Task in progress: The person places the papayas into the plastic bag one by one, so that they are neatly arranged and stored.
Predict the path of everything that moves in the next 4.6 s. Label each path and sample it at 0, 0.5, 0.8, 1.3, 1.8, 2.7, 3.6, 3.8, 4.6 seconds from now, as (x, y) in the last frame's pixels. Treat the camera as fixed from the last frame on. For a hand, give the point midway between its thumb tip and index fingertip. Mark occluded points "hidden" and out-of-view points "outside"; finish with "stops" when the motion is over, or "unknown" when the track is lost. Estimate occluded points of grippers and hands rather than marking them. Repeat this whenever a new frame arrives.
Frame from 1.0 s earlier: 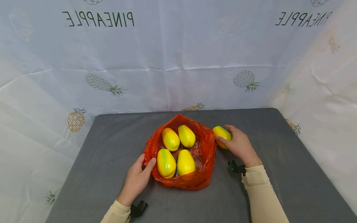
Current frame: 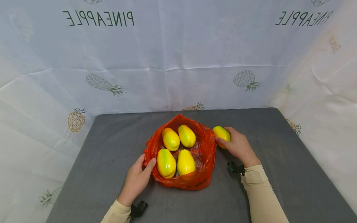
yellow-green papaya: (222, 136) (223, 134) (223, 132) (216, 132) (207, 135) (201, 145) (197, 146) (197, 147) (198, 150)
right hand: (222, 134) (222, 132) (223, 129) (215, 130) (204, 134) (197, 146) (194, 147) (196, 148) (199, 153)

